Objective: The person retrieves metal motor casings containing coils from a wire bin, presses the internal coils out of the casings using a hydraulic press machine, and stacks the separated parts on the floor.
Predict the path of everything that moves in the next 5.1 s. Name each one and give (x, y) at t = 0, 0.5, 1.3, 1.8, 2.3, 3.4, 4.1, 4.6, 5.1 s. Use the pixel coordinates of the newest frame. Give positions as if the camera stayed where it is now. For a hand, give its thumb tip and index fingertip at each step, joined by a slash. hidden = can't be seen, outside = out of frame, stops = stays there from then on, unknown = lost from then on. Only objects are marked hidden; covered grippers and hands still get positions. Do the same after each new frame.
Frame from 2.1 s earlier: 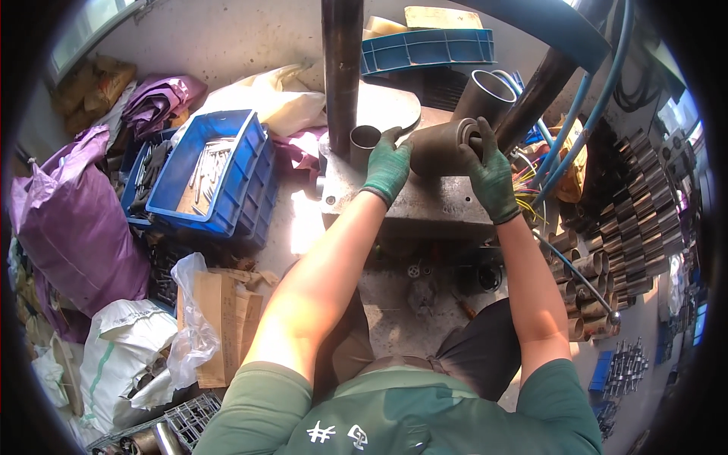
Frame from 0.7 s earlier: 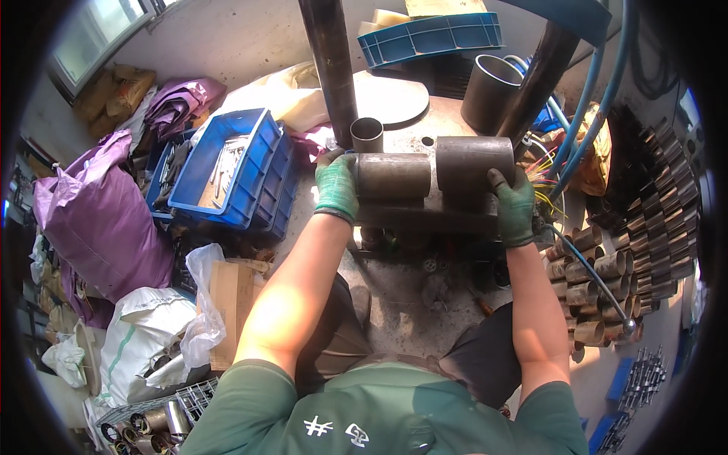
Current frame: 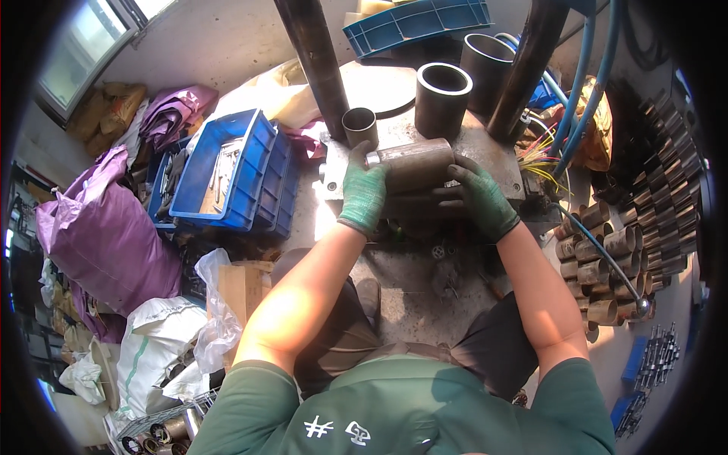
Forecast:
narrow thick-walled steel pusher tube: (416, 165) (473, 167) (498, 156) (491, 157) stops
stator coil with wires: (373, 163) (429, 158) (424, 180) (445, 197) (472, 246) (579, 346) outside (515, 437) (496, 446)
left hand: (385, 163)/(368, 144) (442, 165)/(425, 132) (393, 145)/(412, 144) (419, 167)/(441, 152) (464, 237)/(480, 187) (456, 182)/(463, 162) (442, 235)/(454, 224) (424, 234)/(434, 225) (420, 237)/(429, 230)
right hand: (451, 172)/(445, 163) (500, 168)/(493, 160) (507, 170)/(512, 144) (497, 194)/(483, 206) (493, 217)/(458, 220) (582, 343)/(585, 348) outside (524, 439)/(523, 444) (497, 446)/(494, 450)

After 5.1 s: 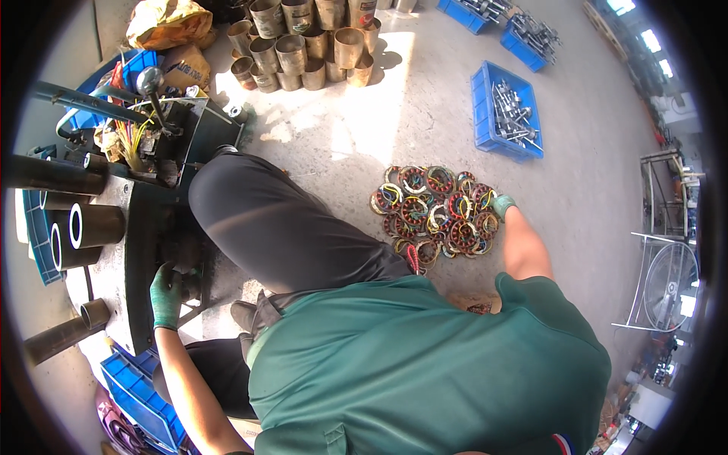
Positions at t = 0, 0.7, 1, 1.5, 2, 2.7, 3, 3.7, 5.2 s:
shiny steel motor casing: hidden hidden outside outside outside outside outside (147, 192) (46, 218)
left hand: (173, 280)/(172, 267) (201, 426)/(193, 429) (295, 453)/outside outside outside outside outside/(156, 453) (132, 256)/(135, 249) (219, 241)/(223, 227)
right hand: (484, 197)/(489, 200) (201, 158)/(188, 163) (168, 204)/(166, 205) (186, 216)/(188, 213) (192, 203)/(190, 203) (185, 248)/(179, 251) (145, 263)/(138, 261) (161, 132)/(159, 130) (29, 246)/(32, 213)

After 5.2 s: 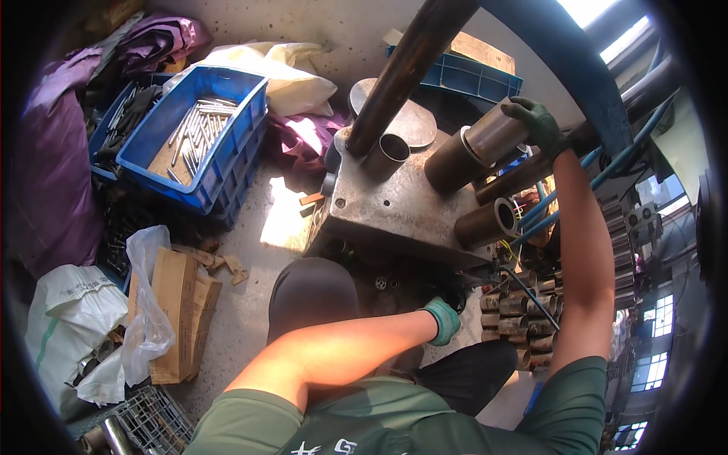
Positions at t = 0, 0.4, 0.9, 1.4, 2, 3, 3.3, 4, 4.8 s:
narrow thick-walled steel pusher tube: (486, 224) (486, 224) (486, 224) (486, 224) (486, 224) (518, 216) (568, 130) (556, 107) (579, 135)
press lever with ball knob: (533, 297) (533, 297) (533, 297) (533, 297) (522, 299) (522, 252) (523, 253) (520, 255) (517, 280)
left hand: (439, 335)/(441, 331) (437, 339)/(439, 335) (430, 341)/(433, 338) (433, 338)/(433, 326) (465, 290)/(471, 262) (493, 224)/(485, 177) (526, 119)/(523, 75) (526, 93)/(499, 55) (391, 160)/(378, 141)
right hand: (504, 105)/(504, 105) (492, 107)/(509, 96) (492, 95)/(486, 97) (513, 129)/(515, 118) (565, 334)/(567, 329) (599, 243)/(597, 242) (602, 245)/(600, 244) (599, 251)/(596, 253) (585, 300)/(587, 295)

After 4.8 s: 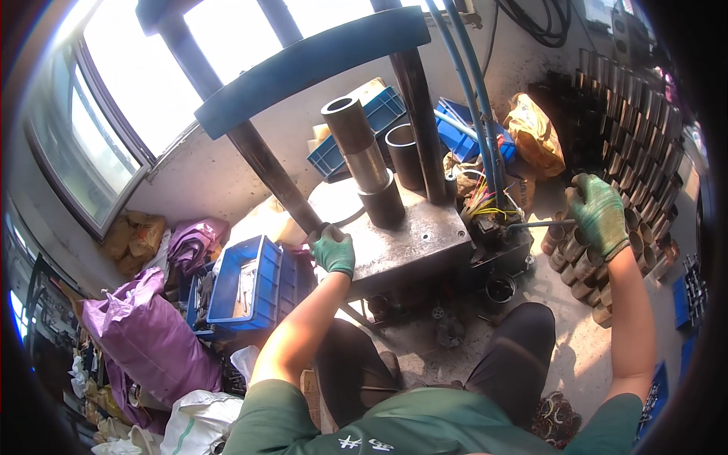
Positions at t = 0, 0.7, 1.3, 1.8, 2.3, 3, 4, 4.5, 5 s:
narrow thick-walled steel pusher tube: (347, 124) (347, 124) (347, 124) (347, 124) (358, 135) (356, 136) (372, 176) stops
small thin steel tube: (326, 237) (316, 133) (330, 87) (334, 91) (338, 106) (335, 109) (343, 121) (346, 127) (350, 132)
press lever with ball knob: (545, 224) (535, 200) (543, 265) stops
left hand: (345, 233)/(329, 228) (317, 141)/(288, 133) (349, 92)/(325, 95) (354, 94)/(323, 97) (362, 114)/(332, 114) (357, 115)/(327, 116) (364, 123)/(335, 123) (370, 132)/(339, 129) (370, 134)/(341, 133)
right hand: (571, 193)/(575, 184) (541, 136)/(545, 135) (564, 329)/(562, 325) (551, 324)/(562, 326) (550, 320)/(562, 323) stops

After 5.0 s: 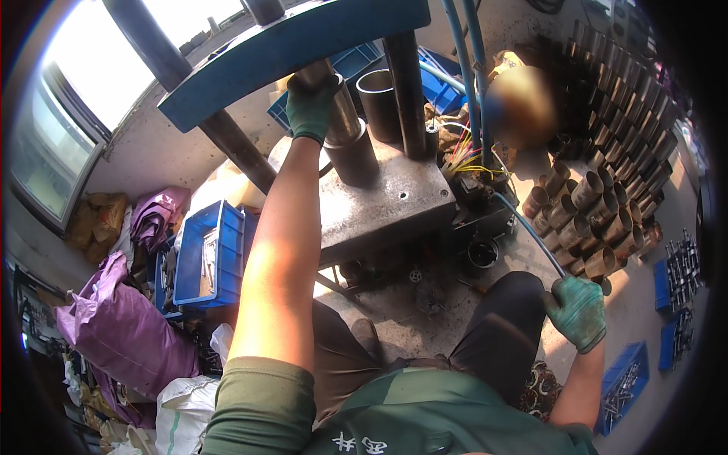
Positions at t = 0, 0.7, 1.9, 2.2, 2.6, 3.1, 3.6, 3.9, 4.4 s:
small thin steel tube: (315, 75) (320, 80) (305, 193) stops
shiny steel motor casing: (341, 117) (341, 117) (341, 117) (332, 110) (321, 69) (365, 206) (368, 204) (388, 222) (312, 230)
press lever with ball knob: (532, 233) (517, 167) (525, 163) (536, 170) (543, 192) (553, 206) stops
left hand: (340, 79)/(306, 79) (352, 78)/(318, 74) (319, 179)/(303, 158) (353, 111)/(306, 93) (361, 83)/(313, 58) (349, 195)/(366, 172) (389, 232)/(361, 173) (393, 248)/(384, 188) (295, 204)/(297, 191)
right hand: (547, 294)/(559, 300) (545, 80)/(546, 61) (548, 87)/(556, 86) (564, 111)/(568, 80) (585, 178)/(589, 157) (447, 241)/(440, 217) (422, 222)/(412, 207) (414, 222)/(404, 210) (360, 245)/(353, 232)

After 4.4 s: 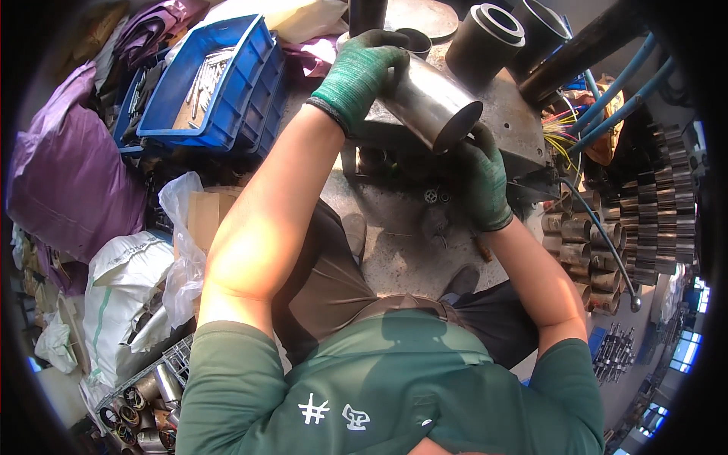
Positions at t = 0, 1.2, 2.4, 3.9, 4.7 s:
shiny steel motor casing: (432, 102) (374, 98) (390, 90) (397, 93) (404, 94)
left hand: (408, 56)/(411, 42) (358, 46)/(356, 40) (362, 48)/(359, 44) (382, 49)/(375, 46) (394, 43)/(385, 41)
right hand: (457, 151)/(452, 130) (388, 162)/(390, 151) (421, 160)/(414, 170) (402, 144)/(399, 162) (403, 187)/(391, 172)

